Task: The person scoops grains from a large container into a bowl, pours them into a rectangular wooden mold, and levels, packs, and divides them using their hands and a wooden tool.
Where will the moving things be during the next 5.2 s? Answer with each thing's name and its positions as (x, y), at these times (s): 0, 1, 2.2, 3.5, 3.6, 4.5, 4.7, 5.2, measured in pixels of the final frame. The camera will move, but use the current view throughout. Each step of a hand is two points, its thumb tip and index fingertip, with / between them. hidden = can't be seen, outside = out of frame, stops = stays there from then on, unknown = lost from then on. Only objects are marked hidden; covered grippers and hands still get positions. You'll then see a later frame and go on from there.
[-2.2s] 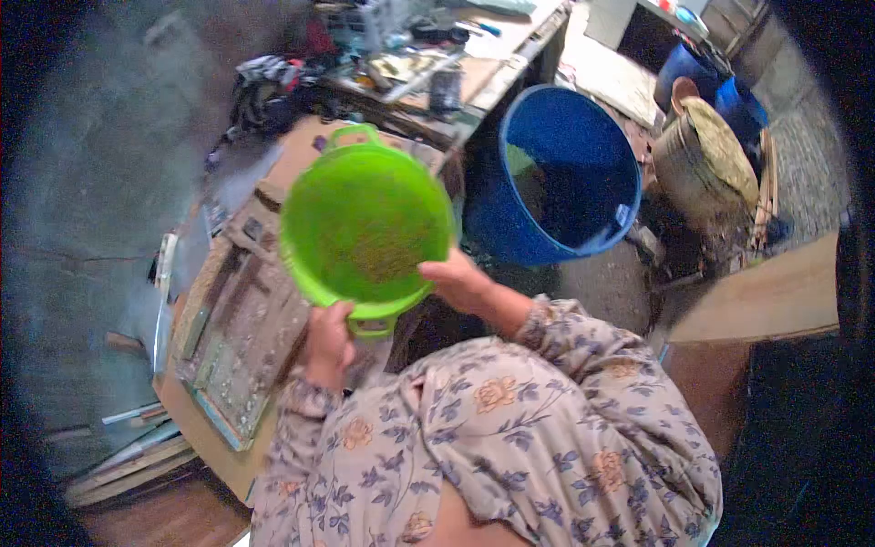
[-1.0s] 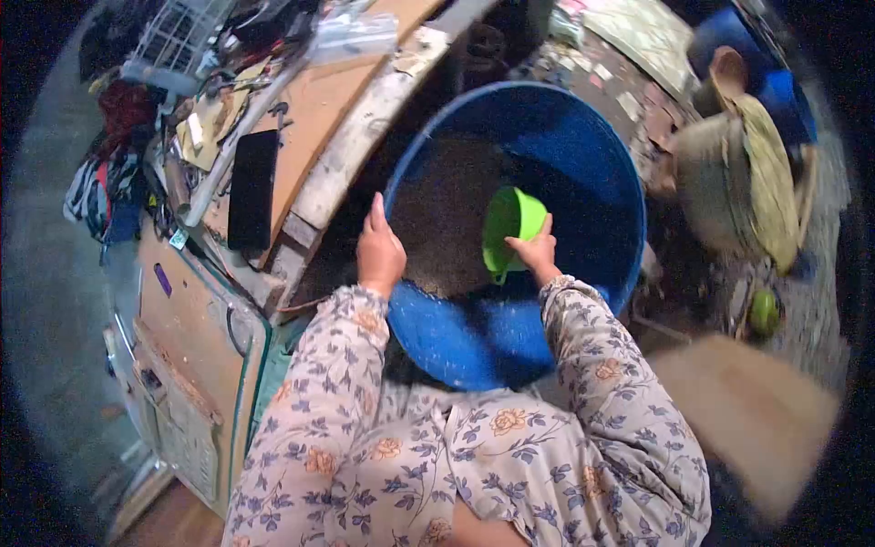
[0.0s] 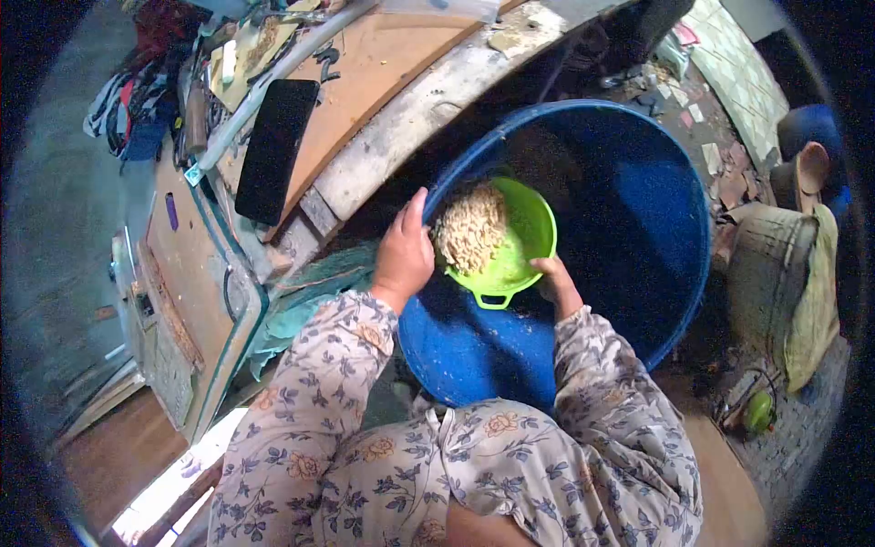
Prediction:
green plastic bowl with handles: (496, 239) (638, 377) (228, 520) (131, 407) (134, 402) (121, 401) (125, 403) (126, 410)
left hand: (422, 230)/(419, 190) (530, 395)/(549, 380) (197, 488)/(212, 499) (142, 426)/(142, 397) (149, 418)/(154, 393) (119, 408)/(125, 391) (126, 417)/(133, 398) (126, 416)/(130, 399)
right hand: (533, 263)/(526, 233) (711, 426)/(693, 371) outside/(228, 520) (118, 426)/(113, 376) (114, 422)/(111, 374) (106, 406)/(109, 363) (108, 403)/(112, 366) (112, 411)/(111, 375)

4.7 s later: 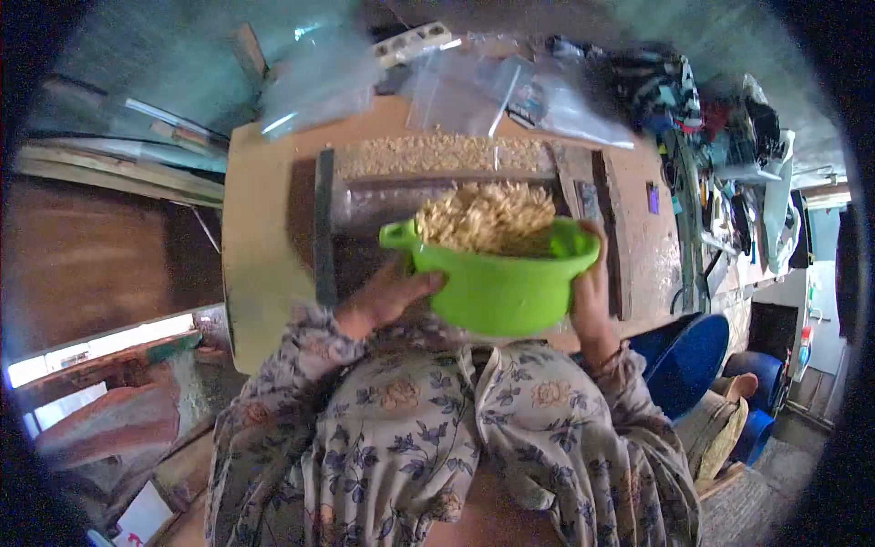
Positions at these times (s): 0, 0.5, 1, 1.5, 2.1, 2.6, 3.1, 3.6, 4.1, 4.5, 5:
green plastic bowl with handles: (498, 273) (427, 276) (410, 275) (421, 276) (529, 262) (564, 274) (514, 217) (448, 257) (404, 310) (287, 241) (248, 259)
left hand: (443, 295)/(445, 264) (367, 277)/(380, 245) (351, 293)/(355, 256) (367, 298)/(370, 255) (483, 271)/(483, 250) (485, 283)/(489, 271) (454, 237)/(457, 193) (414, 300)/(388, 243) (395, 374)/(368, 330) (267, 310)/(239, 271) (237, 301)/(234, 280)
right hand: (579, 268)/(583, 223) (504, 270)/(524, 209) (498, 281)/(514, 206) (504, 275)/(517, 212) (607, 271)/(602, 223) (633, 291)/(636, 230) (633, 242)/(654, 205) (442, 307)/(425, 301) (393, 267)/(367, 284) (376, 114)/(343, 133) (364, 187)/(367, 178)

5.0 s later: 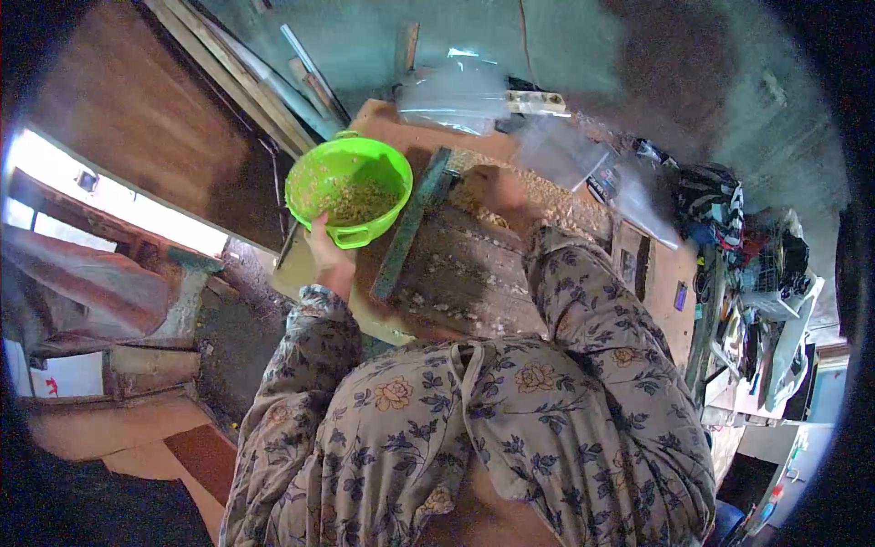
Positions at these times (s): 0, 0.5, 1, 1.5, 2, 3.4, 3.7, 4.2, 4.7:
left hand: (324, 213)/(325, 200) (320, 226)/(321, 219) (353, 238)/(326, 230) (348, 239)/(324, 228) (346, 238)/(327, 234) (350, 235)/(325, 229) stops
right hand: (471, 179)/(473, 176) (484, 199)/(487, 187) (464, 183)/(461, 180) (459, 200)/(456, 191) (488, 218)/(478, 204) (480, 222)/(475, 206) (526, 232)/(522, 216) (526, 225)/(526, 210) (569, 245)/(571, 227)

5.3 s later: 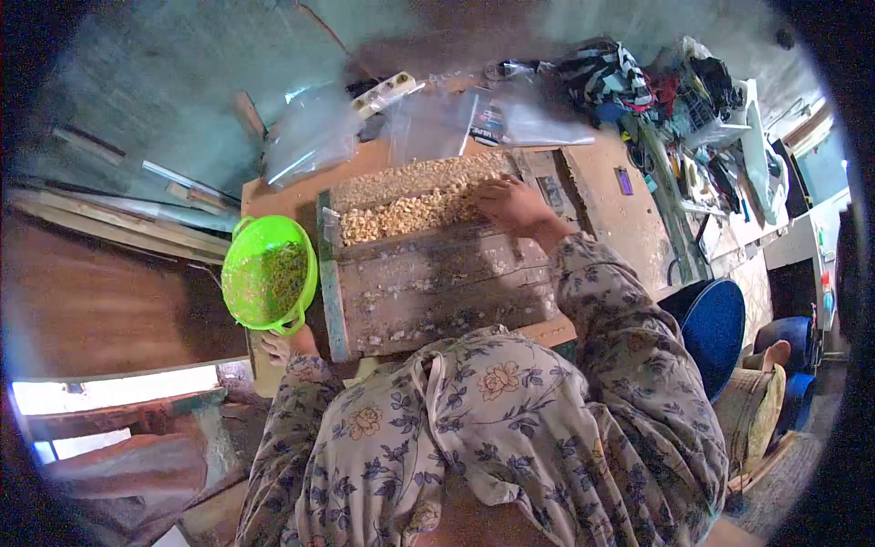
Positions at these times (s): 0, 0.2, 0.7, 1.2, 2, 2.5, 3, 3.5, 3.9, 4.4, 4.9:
green plastic bowl with handles: (269, 273) (269, 273) (269, 273) (269, 273) (269, 273) (269, 273) (266, 272) (365, 186) (460, 194) (477, 226) (453, 228)
left hand: (292, 315)/(265, 323) (291, 315)/(264, 324) (292, 316)/(266, 324) (290, 317)/(263, 326) (288, 318)/(268, 327) (284, 316)/(261, 321) (264, 313)/(270, 304) (315, 242)/(316, 220) (417, 221)/(412, 189) (449, 235)/(442, 221) (412, 239)/(414, 230)
right hand: (491, 216)/(481, 206) (506, 202)/(495, 190) (474, 195)/(467, 189) (488, 205)/(482, 197) (512, 194)/(509, 194) (506, 193)/(502, 189) (548, 212)/(551, 203) (573, 170)/(572, 157) (473, 198)/(471, 193) (491, 213)/(464, 215) (559, 134)/(545, 131)

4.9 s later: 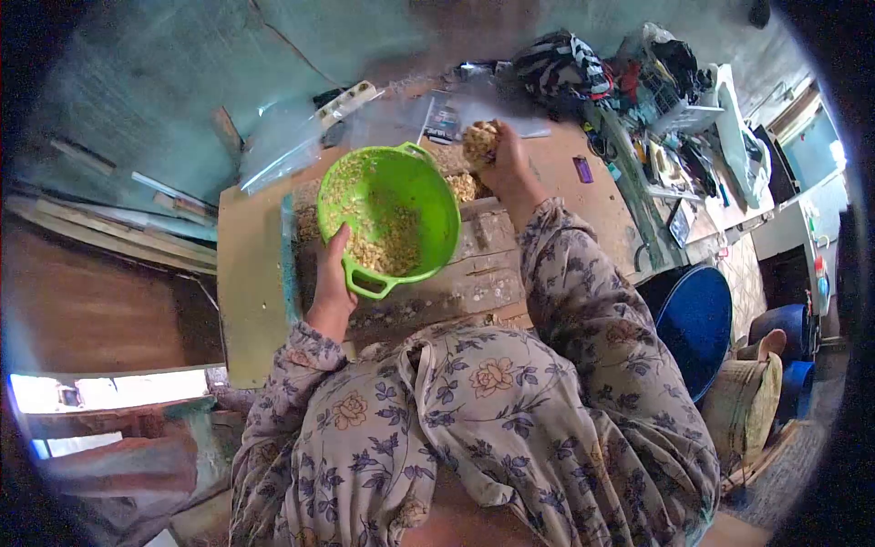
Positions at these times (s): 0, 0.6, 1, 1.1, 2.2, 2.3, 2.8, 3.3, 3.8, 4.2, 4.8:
green plastic bowl with handles: (388, 216) (385, 220) (388, 219) (388, 219) (385, 221) (385, 221) (387, 221) (387, 221) (360, 226) (315, 237) (344, 207)
left hand: (343, 225)/(352, 220) (342, 235)/(349, 226) (343, 233)/(353, 226) (342, 230)/(352, 226) (343, 237)/(352, 227) (342, 236)/(353, 228) (343, 236)/(356, 227) (343, 236)/(344, 228) (309, 245)/(322, 235) (269, 259)/(286, 251) (284, 230)/(302, 219)
right hand: (494, 122)/(480, 121) (483, 166)/(473, 162) (437, 152)/(429, 152) (425, 183)/(417, 177) (474, 175)/(469, 173) (481, 176)/(478, 173) (484, 189)/(479, 181) (400, 231)/(399, 227) (409, 201)/(403, 191) (447, 185)/(442, 181) (428, 161)/(423, 147)

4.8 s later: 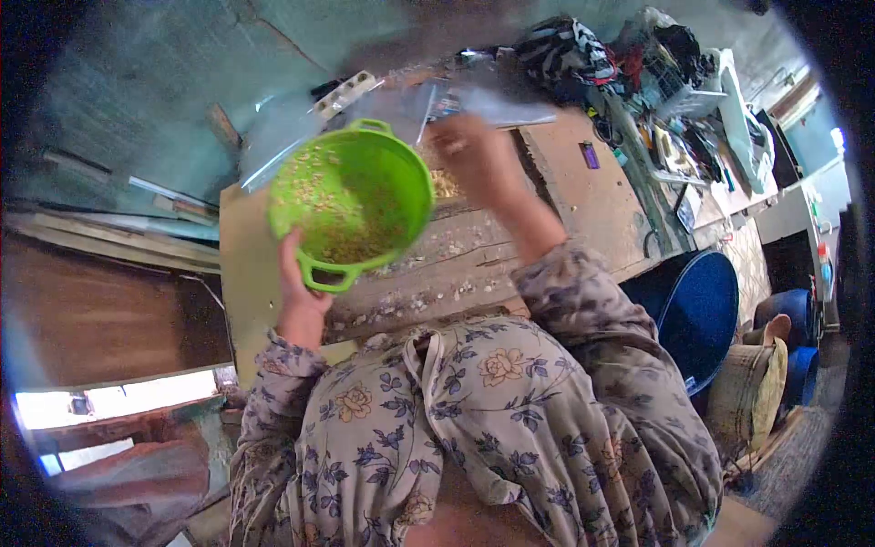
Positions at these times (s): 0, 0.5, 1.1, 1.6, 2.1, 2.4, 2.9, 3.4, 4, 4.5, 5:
green plastic bowl with handles: (351, 201) (247, 157) (257, 167) stops
flat wooden leveling stick: (528, 163) (527, 169) (440, 215) (492, 208) (507, 206) (449, 215) (334, 248) (320, 245) (329, 268) (537, 198) (525, 149)
left hand: (291, 228)/(309, 216) (222, 175)/(234, 180) (239, 190)/(252, 203) (277, 274)/(267, 260) (276, 267)/(273, 259) (276, 270)/(274, 262) (276, 270)/(271, 261) (277, 271)/(272, 261) (289, 261)/(275, 245) (324, 226)/(303, 214) (333, 227)/(308, 210)
right hand: (439, 151)/(432, 136) (538, 205)/(542, 197) (456, 236)/(458, 233) (500, 229)/(499, 226) (515, 228)/(510, 228) (460, 239)/(456, 235) (353, 273)/(359, 270) (340, 266)/(342, 265) (351, 289)/(356, 285) (544, 239)/(551, 234) (504, 200)/(495, 166)

